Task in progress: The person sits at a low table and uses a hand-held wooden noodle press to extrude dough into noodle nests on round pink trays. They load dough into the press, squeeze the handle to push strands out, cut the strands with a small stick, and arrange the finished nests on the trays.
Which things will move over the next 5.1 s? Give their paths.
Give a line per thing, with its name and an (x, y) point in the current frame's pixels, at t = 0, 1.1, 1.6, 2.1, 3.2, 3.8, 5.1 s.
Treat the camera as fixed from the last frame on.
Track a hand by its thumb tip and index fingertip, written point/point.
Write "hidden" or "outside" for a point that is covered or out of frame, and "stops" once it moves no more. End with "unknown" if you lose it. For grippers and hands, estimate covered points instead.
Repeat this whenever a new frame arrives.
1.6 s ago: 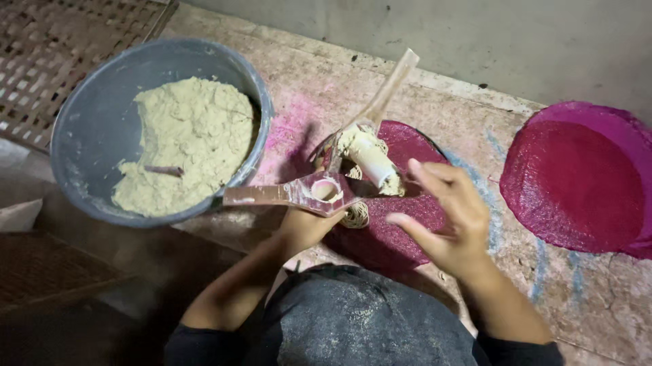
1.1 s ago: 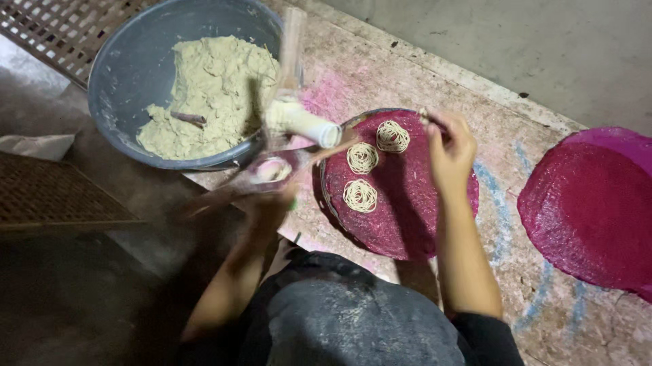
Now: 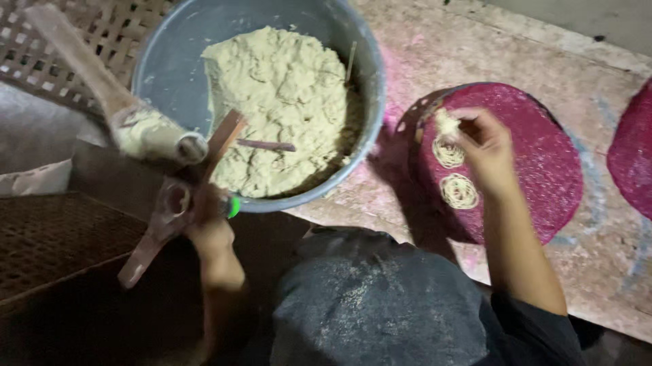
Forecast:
wooden noodle press: (163, 173) (187, 163) (162, 123) (162, 125) (200, 91) (199, 84) (215, 116)
brown wooden dough stick: (265, 145) (265, 145) (240, 123) (260, 160) (269, 87) (277, 130) (273, 118)
left hand: (213, 188)/(215, 182) (233, 174)/(233, 164) (204, 140)/(198, 129) (202, 140)/(197, 135) (230, 118)/(208, 92) (231, 103)/(193, 68) (228, 150)/(197, 93)
right hand: (443, 136)/(449, 119) (358, 107)/(353, 89) (267, 131)/(270, 118) (283, 163)/(265, 152) (296, 111)/(271, 87) (294, 139)/(276, 115) (307, 131)/(286, 109)

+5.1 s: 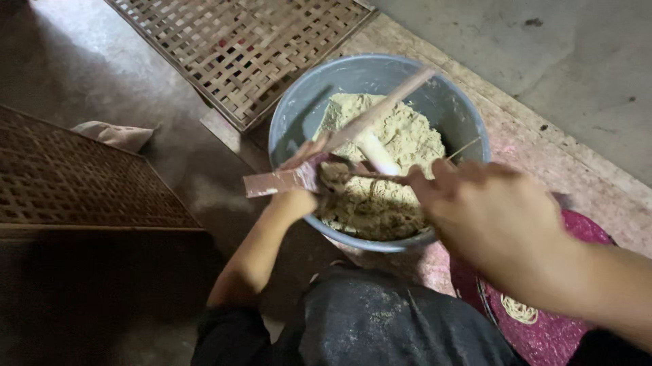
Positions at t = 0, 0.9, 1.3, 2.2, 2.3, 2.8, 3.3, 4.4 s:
wooden noodle press: (336, 158) (323, 129) (284, 103) (348, 199) (359, 197) (545, 286) outside (549, 308)
brown wooden dough stick: (392, 179) (384, 158) (368, 182) (348, 174) stops
round pink mesh tray: (555, 295) (555, 295) (555, 295) (555, 295) (555, 295) (555, 295) (531, 274) (528, 280)
left hand: (330, 187)/(334, 136) (337, 154)/(327, 124) (304, 133)/(291, 111) (374, 215)/(376, 193) (365, 217)/(373, 185) (502, 248)/(515, 204) (478, 212)/(484, 206) (508, 238)/(534, 226)
right hand: (432, 204)/(419, 180) (393, 186)/(386, 162) (386, 204)/(376, 180) (387, 223)/(382, 199) (395, 233)/(412, 181) outside/(529, 316) outside (599, 364)/(553, 356)

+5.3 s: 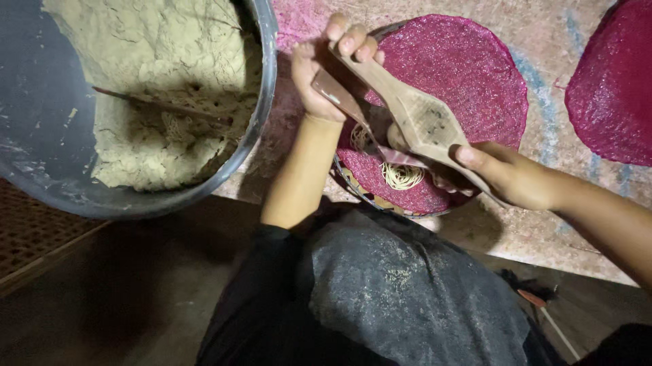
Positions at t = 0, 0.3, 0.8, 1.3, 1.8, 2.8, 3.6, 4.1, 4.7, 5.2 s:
wooden noodle press: (413, 127) (419, 104) (418, 101) (480, 117) (508, 126) (424, 149) (404, 78) (416, 79) (440, 70) (431, 76)
round pink mesh tray: (430, 115) (430, 115) (430, 115) (417, 118) (422, 117) (431, 107) stops
left hand: (306, 47)/(332, 41) (312, 18)/(354, 11) (355, 110)/(363, 89) (371, 174)/(370, 164) (363, 154)/(360, 152) (314, 64)/(375, 34) (297, 10)/(325, 13) outside outside outside
right hand: (466, 152)/(448, 173) (471, 135)/(465, 148) (466, 135)/(447, 136) (526, 170)/(468, 144) (546, 185)/(497, 150) (484, 161)/(441, 186) (448, 104)/(451, 126) (469, 100)/(466, 121) (483, 92)/(484, 133) (476, 99)/(457, 117)

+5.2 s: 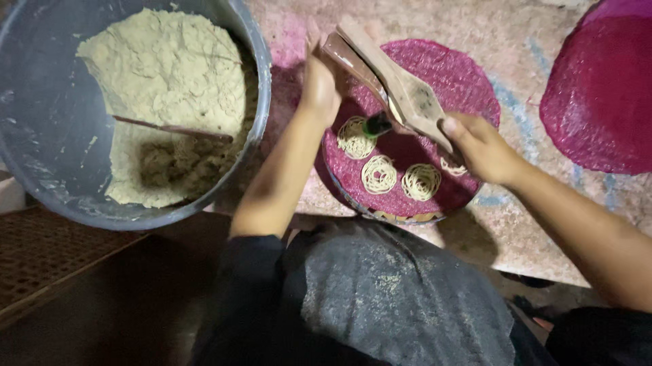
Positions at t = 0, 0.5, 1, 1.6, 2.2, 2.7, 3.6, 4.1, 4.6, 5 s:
wooden noodle press: (405, 102) (474, 97) (470, 140) (463, 143) (410, 246) (378, 184) (420, 207) (419, 210) (362, 171) (125, 191)
left hand: (314, 35)/(344, 35) (417, 132)/(410, 75) (477, 202)/(481, 173) (469, 205)/(467, 178) (411, 254)/(430, 230) (313, 170)/(327, 163) (384, 250)/(402, 230) (389, 253)/(407, 226) (352, 224)/(357, 209) (175, 228)/(168, 217)
right hand: (447, 120)/(434, 137) (498, 124)/(449, 148) (474, 174)/(448, 213) (473, 173)/(445, 219) (461, 275)/(469, 237) (498, 214)/(505, 204) (490, 270)/(523, 262) (504, 262)/(520, 258) (581, 153)/(551, 157) (335, 110)/(312, 90)

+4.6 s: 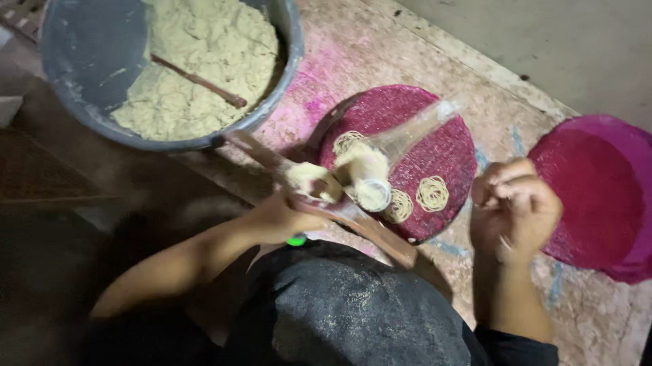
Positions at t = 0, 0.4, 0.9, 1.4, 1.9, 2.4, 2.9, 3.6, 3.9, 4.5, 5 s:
wooden noodle press: (341, 181) (126, 119) (8, 89) (80, 76) (165, 55) (53, 32) (75, 14) (104, 5) (92, 13) (72, 13) (96, 6)
brown wooden dough stick: (199, 80) (199, 80) (199, 80) (199, 80) (207, 77) (213, 74) (198, 59) (180, 73) (191, 55) (131, 19) (185, 60)
coiled noodle nest: (348, 143) (348, 147) (348, 151) (348, 148) (105, 49) (51, 50) (79, 35) hidden hidden hidden hidden
left hand: (317, 225)/(326, 215) (154, 170)/(153, 158) (83, 115)/(103, 103) (130, 113)/(105, 79) (192, 96)/(168, 57) (98, 57)/(61, 31) (114, 42)/(81, 12) (127, 27)/outside (134, 47)/outside (120, 43)/outside (133, 36)/outside
right hand: (516, 195)/(494, 196) (336, 121)/(323, 102) (348, 155)/(366, 129) (341, 155)/(356, 140) (173, 102)/(131, 43) (247, 90)/(247, 77) (220, 77)/(210, 69) (190, 97)/(179, 68) (186, 50)/(184, 53) (165, 39)/(139, 5) (180, 72)/(170, 43)

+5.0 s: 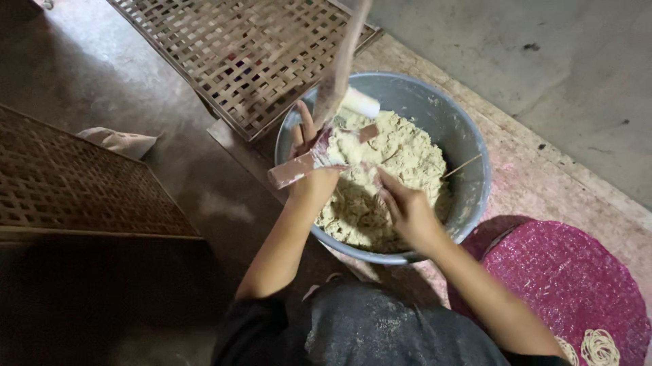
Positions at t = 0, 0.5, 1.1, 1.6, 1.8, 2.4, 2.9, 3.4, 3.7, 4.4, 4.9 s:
wooden noodle press: (328, 132) (351, 160) (350, 164) (415, 181) (495, 251) outside (617, 335) (606, 352) (571, 354) (580, 338) (564, 318)
brown wooden dough stick: (372, 175) (375, 181) (403, 192) (370, 194) (360, 195) stops
round pink mesh tray: (565, 300) (565, 300) (565, 300) (565, 300) (565, 300) (565, 300) (565, 300) (542, 309) (566, 308) stops
left hand: (341, 153)/(317, 112) (363, 189)/(353, 143) (347, 190)/(349, 142) (377, 216)/(393, 206) (447, 279)/(468, 262) outside (583, 344)/(608, 329) (473, 267)/(468, 242) (514, 248)/(546, 241) (541, 259)/(563, 247) (505, 228)/(528, 236)
right hand: (383, 194)/(379, 169) (399, 194)/(393, 186) (390, 196)/(386, 185) (506, 176)/(515, 103) (627, 246)/(585, 175) outside outside/(611, 357) outside outside outside outside

